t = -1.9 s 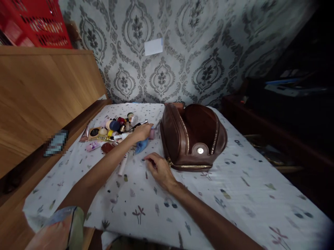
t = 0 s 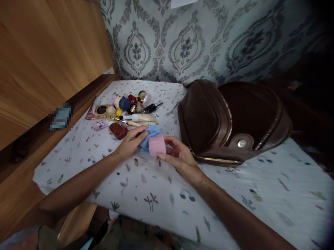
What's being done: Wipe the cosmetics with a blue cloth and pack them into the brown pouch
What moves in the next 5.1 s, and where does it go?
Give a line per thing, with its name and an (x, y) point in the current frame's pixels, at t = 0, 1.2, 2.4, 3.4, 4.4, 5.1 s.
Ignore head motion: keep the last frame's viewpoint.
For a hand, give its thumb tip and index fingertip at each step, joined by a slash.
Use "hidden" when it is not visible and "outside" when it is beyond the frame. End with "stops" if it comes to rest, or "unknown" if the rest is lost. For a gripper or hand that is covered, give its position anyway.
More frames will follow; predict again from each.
blue cloth: (150, 134) (153, 132) (148, 145) (153, 140) (151, 138) (156, 142)
pink round jar: (157, 145) (159, 144) (159, 145) (161, 148) (160, 145) (167, 141)
left hand: (151, 131)/(153, 136) (160, 158)/(162, 130) (147, 148)/(156, 139) (151, 144)/(158, 144) (151, 141)/(157, 139) (154, 149)/(162, 148)
right hand: (158, 154)/(159, 141) (157, 151)/(160, 139) (160, 149)/(162, 136) (162, 145)/(161, 137) (158, 154)/(161, 133) (164, 142)/(164, 140)

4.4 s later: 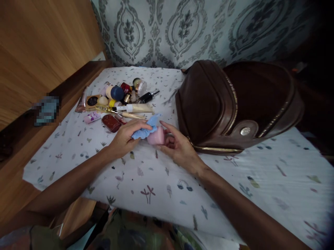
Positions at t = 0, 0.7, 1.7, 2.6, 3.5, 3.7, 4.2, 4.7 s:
blue cloth: (146, 129) (151, 134) (146, 132) (144, 128) (142, 133) (141, 132) (152, 139) (145, 132)
pink round jar: (157, 136) (164, 132) (164, 131) (162, 137) (156, 143) (156, 145) (156, 148) (166, 133)
left hand: (146, 132)/(153, 131) (149, 141)/(159, 139) (150, 138)/(152, 134) (144, 133)/(149, 128) (143, 130)/(151, 128) (145, 128)/(150, 130) (151, 148)/(158, 146) (145, 139)/(151, 137)
right hand: (155, 146)/(157, 123) (160, 133)/(161, 131) (165, 131)/(163, 128) (153, 145)/(161, 128) (151, 151)/(151, 132) (151, 153)/(152, 135) (148, 156)/(154, 142) (157, 143)/(160, 128)

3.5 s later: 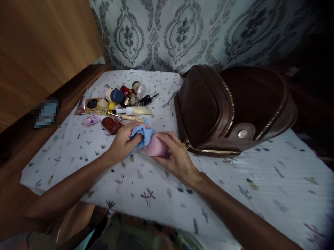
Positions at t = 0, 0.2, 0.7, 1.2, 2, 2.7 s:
blue cloth: (142, 135) (141, 134) (152, 142) (145, 135) (183, 137) (222, 138)
pink round jar: (156, 146) (155, 148) (156, 151) (166, 136) (172, 148) (267, 76)
left hand: (143, 132)/(150, 131) (145, 131)/(150, 133) (151, 151)/(158, 149) (145, 142)/(151, 140) unknown
right hand: (151, 154)/(150, 135) (151, 156)/(152, 137) (148, 159)/(154, 144) (157, 146)/(160, 130) (162, 162)/(175, 127) (249, 87)/(271, 63)

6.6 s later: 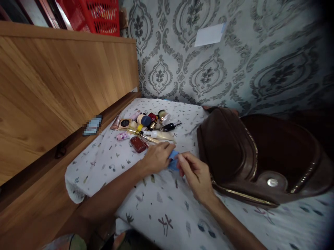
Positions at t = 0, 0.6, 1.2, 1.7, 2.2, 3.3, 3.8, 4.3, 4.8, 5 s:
blue cloth: (174, 160) (147, 141) (151, 143) (141, 156) (140, 142) (156, 125) (154, 131) (168, 141) (155, 140) (153, 141)
red jar with gold lid: (152, 117) (152, 117) (152, 117) (152, 117) (152, 117) hidden hidden (180, 137) (182, 154) (185, 156)
left hand: (169, 156)/(174, 149) (141, 134)/(140, 131) (145, 136)/(149, 131) (136, 148)/(143, 147) (139, 133)/(144, 130) (160, 118)/(161, 115) (162, 125)/(161, 119) (182, 128)/(182, 130) (179, 150)/(183, 149) (175, 153)/(179, 144)
right hand: (179, 155)/(178, 166) (174, 167)/(170, 170) (175, 169)/(170, 171) (174, 169)/(170, 170) (174, 168)/(169, 171) (173, 168)/(169, 170) (174, 169)/(170, 169) (175, 169)/(171, 170) (185, 162)/(181, 159) (183, 160)/(185, 151)

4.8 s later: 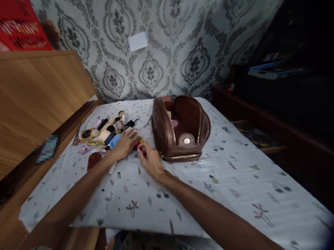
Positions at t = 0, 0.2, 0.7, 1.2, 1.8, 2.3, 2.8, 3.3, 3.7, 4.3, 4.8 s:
blue cloth: (115, 141) (113, 143) (127, 137) (139, 147) (137, 148) (132, 144) (125, 147) (128, 150) stops
red jar with gold lid: (139, 144) (140, 145) (140, 145) hidden hidden (134, 153) (129, 151) (133, 149) (132, 151) (133, 149) (134, 149)
left hand: (137, 142)/(141, 140) (134, 145)/(137, 137) (121, 136)/(130, 132) (139, 149)/(138, 141) (137, 152)/(140, 144) (132, 145)/(136, 145) (131, 140)/(135, 143) (133, 145)/(135, 146) (131, 142)/(135, 144) (133, 144)/(135, 146) (132, 142)/(133, 141)
right hand: (138, 149)/(136, 149) (138, 149)/(140, 141) (139, 152)/(145, 138) (139, 156)/(139, 141) unknown

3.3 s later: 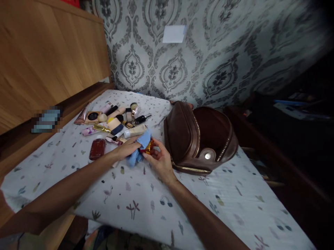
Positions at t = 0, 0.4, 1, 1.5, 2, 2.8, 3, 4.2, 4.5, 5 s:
blue cloth: (140, 147) (138, 143) (138, 147) (138, 145) (138, 146) (143, 147) (139, 148) (151, 153) (157, 155) (178, 152)
red jar with gold lid: (147, 147) (144, 149) (147, 147) (146, 147) (148, 145) (149, 153) (151, 147) (165, 146) (193, 141) (214, 141)
right hand: (143, 154)/(149, 138) (140, 156)/(147, 138) (143, 154)/(149, 138) (142, 153)/(148, 141) (144, 151)/(147, 141) (141, 156)/(148, 145) (142, 154)/(151, 140) (152, 149)/(163, 132) (184, 152)/(189, 125) (205, 149)/(212, 131)

